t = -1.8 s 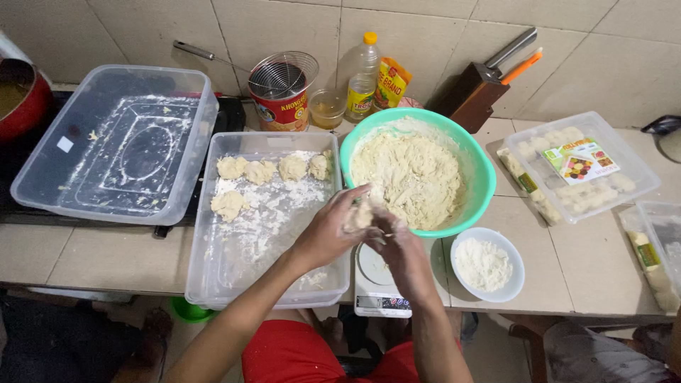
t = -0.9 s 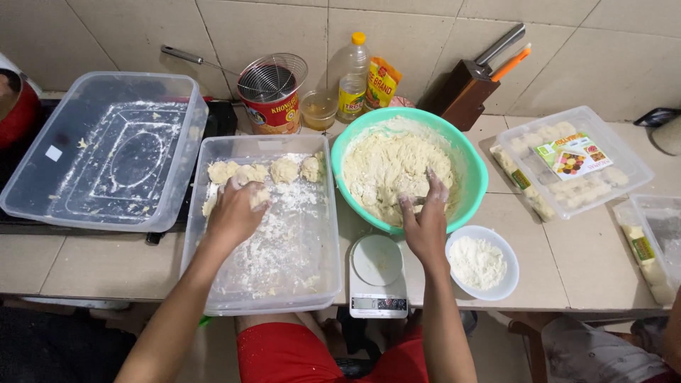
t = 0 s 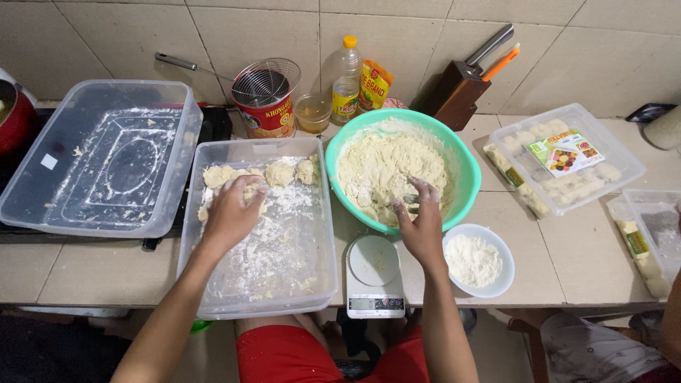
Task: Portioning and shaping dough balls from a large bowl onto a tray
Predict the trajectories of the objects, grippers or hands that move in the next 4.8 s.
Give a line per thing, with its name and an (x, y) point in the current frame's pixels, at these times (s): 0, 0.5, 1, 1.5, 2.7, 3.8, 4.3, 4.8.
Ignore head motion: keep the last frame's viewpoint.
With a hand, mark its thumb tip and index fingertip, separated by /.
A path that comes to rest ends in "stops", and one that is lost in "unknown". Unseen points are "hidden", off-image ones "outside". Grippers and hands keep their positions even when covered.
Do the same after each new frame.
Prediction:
dough ball: hidden hidden hidden (394, 182) (391, 215) (381, 268) stops
left hand: (261, 194)/(259, 184) (354, 195)/(357, 180) (363, 197)/(365, 183) (364, 185)/(369, 172) (367, 182)/(373, 166) (377, 268)/(381, 251) (378, 268)/(375, 245) (392, 258)/(377, 235)
right hand: (399, 202)/(414, 179) (370, 214)/(370, 190) (376, 205)/(376, 197) (390, 181)/(389, 179) (425, 211)/(409, 190) (386, 279)/(399, 239) (429, 271)/(459, 237) (443, 276)/(463, 242)

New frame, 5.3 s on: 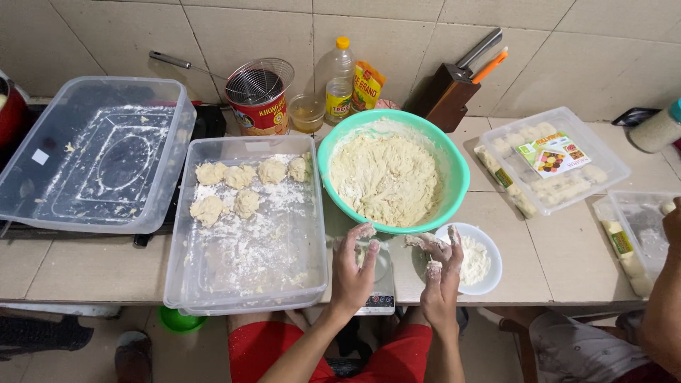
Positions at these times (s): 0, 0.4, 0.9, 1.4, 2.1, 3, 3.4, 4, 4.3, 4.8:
left hand: (374, 244)/(368, 226) (367, 284)/(358, 262) (384, 266)/(379, 247) (366, 280)/(368, 253) (354, 271)/(351, 247) (359, 257)/(364, 239) (364, 202)/(360, 192) (370, 196)/(365, 193) (378, 203)/(379, 177) (385, 183)/(377, 174)
right hand: (435, 266)/(452, 233) (438, 268)/(457, 237) (439, 274)/(452, 243) (441, 272)/(448, 242) (411, 272)/(418, 240) (446, 236)/(432, 202) (390, 168)/(379, 159) (417, 168)/(418, 155) (430, 177)/(440, 168) (420, 181)/(435, 169)

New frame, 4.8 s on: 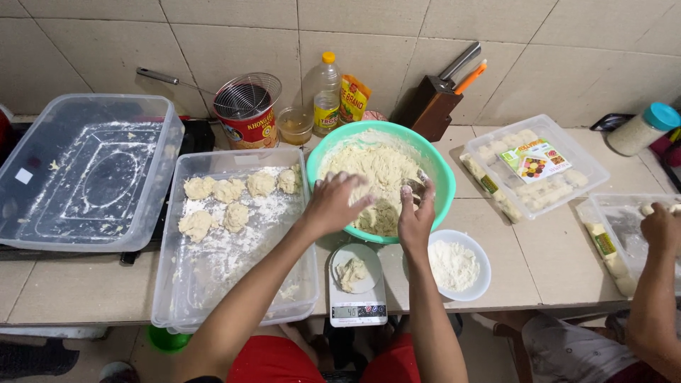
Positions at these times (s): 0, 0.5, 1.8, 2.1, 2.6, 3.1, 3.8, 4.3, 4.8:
dough ball: (351, 272) (346, 270) (361, 262) (364, 264) (346, 262) (272, 210) (279, 212) (273, 206) (272, 213)
left hand: (375, 194)/(366, 185) (337, 230)/(333, 227) (331, 235)/(331, 232) (339, 240)/(339, 232) (350, 270)/(356, 246) (276, 218)/(277, 188) (265, 217)/(263, 224) (264, 192)/(255, 201) (273, 186)/(256, 189)
right hand: (409, 191)/(423, 178) (341, 288)/(347, 260) (368, 259)/(362, 251) (380, 262)/(367, 256) (398, 271)/(382, 237) (405, 269)/(402, 244) (399, 286)/(403, 268) (401, 288)/(405, 272) (402, 292)/(405, 273)

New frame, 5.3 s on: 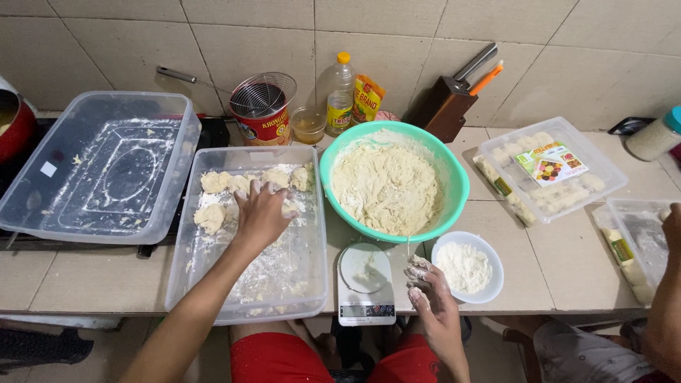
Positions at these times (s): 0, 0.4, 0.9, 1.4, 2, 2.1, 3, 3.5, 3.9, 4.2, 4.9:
left hand: (299, 217)/(288, 197) (269, 192)/(274, 186) (285, 184)/(283, 182) (340, 218)/(337, 207) (415, 245)/(401, 237) (414, 241)/(406, 239) (407, 237)/(405, 234) (383, 168)/(393, 181) (366, 162)/(380, 168) (371, 182)/(376, 174) (373, 180)/(372, 179)
right hand: (416, 296)/(419, 279) (432, 295)/(436, 275) (443, 269)/(442, 275) (445, 276)/(449, 260) (444, 277)/(451, 256) (445, 276)/(447, 266) (477, 257)/(479, 248) (455, 188)/(439, 189) (376, 177)/(363, 200) (396, 181)/(398, 169) (398, 193)/(410, 189)

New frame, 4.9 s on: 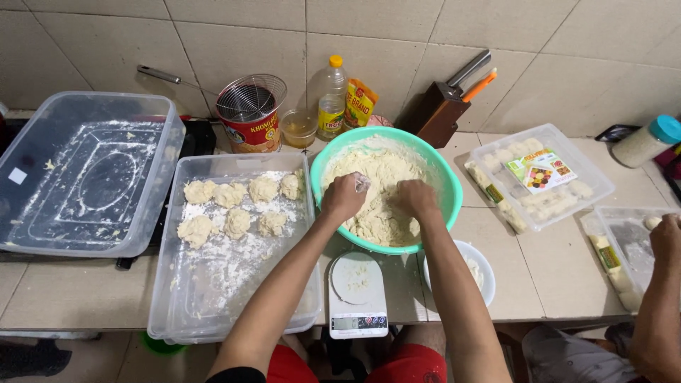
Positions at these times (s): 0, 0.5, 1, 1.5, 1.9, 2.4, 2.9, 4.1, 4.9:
dough ball: hidden hidden (408, 186) (425, 174) (383, 180) (374, 189) (371, 177) (380, 270) (361, 277)
left hand: (365, 188)/(364, 187) (364, 184)/(365, 184) (364, 180)/(365, 181) (367, 171)/(369, 177) (371, 168)/(375, 160) (382, 197)/(384, 185) (376, 180)/(377, 169) (379, 283)/(389, 266) (359, 278)/(373, 260)
right hand: (391, 200)/(403, 195) (389, 209)/(395, 198) (405, 198)/(406, 187) (422, 183)/(419, 174) (402, 193)/(390, 179) (394, 190)/(381, 174) (409, 179)/(426, 159) (408, 184)/(420, 174) (406, 186)/(411, 180)

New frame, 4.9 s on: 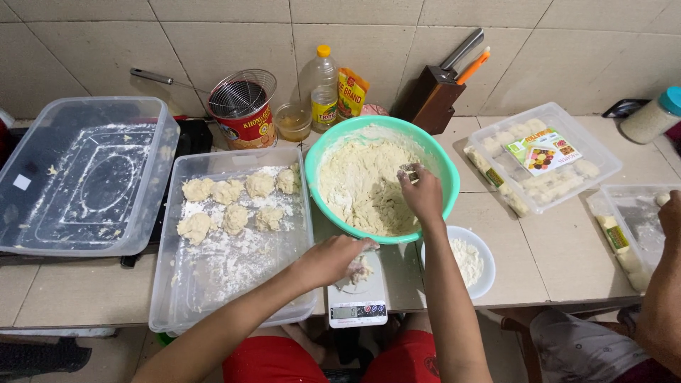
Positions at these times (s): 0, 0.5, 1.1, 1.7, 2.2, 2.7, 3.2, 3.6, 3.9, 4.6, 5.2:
left hand: (356, 269)/(370, 251) (365, 262)/(367, 243) (366, 253)/(372, 247) (370, 248)/(377, 238) (369, 203)/(368, 190) (375, 209)/(367, 196) (376, 211)/(367, 202) (380, 225)/(376, 209) (366, 288)/(365, 270) (365, 283)/(367, 260) (374, 284)/(369, 268)

